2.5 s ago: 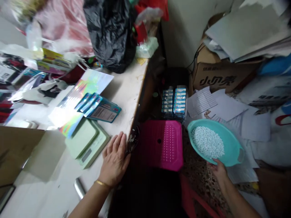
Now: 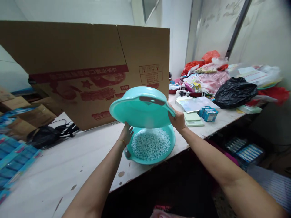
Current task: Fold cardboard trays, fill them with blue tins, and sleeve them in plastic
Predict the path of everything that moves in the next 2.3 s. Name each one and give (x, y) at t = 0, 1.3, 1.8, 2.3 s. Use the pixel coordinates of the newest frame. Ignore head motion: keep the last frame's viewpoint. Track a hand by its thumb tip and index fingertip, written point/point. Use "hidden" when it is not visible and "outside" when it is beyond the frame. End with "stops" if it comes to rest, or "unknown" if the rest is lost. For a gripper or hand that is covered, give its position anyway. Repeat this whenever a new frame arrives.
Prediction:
teal plastic basin: (142, 109) hidden hidden outside
left hand: (126, 121)/(130, 120) (77, 200)/(81, 200) unknown

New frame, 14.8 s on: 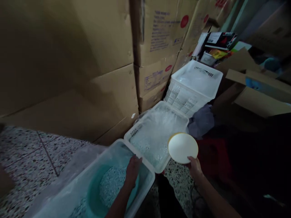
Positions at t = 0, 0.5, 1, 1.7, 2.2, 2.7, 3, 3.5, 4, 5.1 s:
yellow bowl with white inside: (183, 148) (167, 118) (162, 126) (157, 135) (156, 143) (157, 139) (123, 185) (102, 192) (120, 165) (155, 144)
clear plastic liner bag: (157, 134) (156, 133) (164, 137) (159, 138) (158, 141) (165, 134) (167, 131) (167, 131) (167, 131) (162, 134)
left hand: (140, 159)/(136, 156) (160, 135)/(158, 135) (139, 156)/(134, 156) (154, 144)/(151, 144) (135, 142)/(125, 144) (117, 160)/(113, 158) (70, 189)/(82, 179) (82, 205)/(97, 189) unknown
right hand: (189, 156)/(188, 150) (176, 123)/(175, 116) (169, 120)/(163, 115) (163, 136)/(161, 128) (164, 140)/(160, 137) (170, 139)/(162, 133) (141, 182)/(133, 166) (116, 186)/(106, 186) (138, 164)/(138, 149) (159, 141)/(156, 136)

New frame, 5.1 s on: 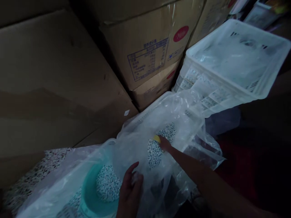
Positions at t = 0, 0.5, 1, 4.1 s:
right hand: (160, 146)/(157, 137) (166, 144)/(163, 139) (171, 160)/(166, 145) (162, 136)/(161, 136)

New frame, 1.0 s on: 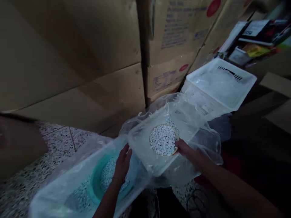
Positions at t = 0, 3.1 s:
yellow bowl with white inside: (164, 140) (159, 144)
left hand: (131, 150)/(128, 144) (139, 136)/(136, 136)
right hand: (173, 146)/(169, 138) (164, 136)/(163, 137)

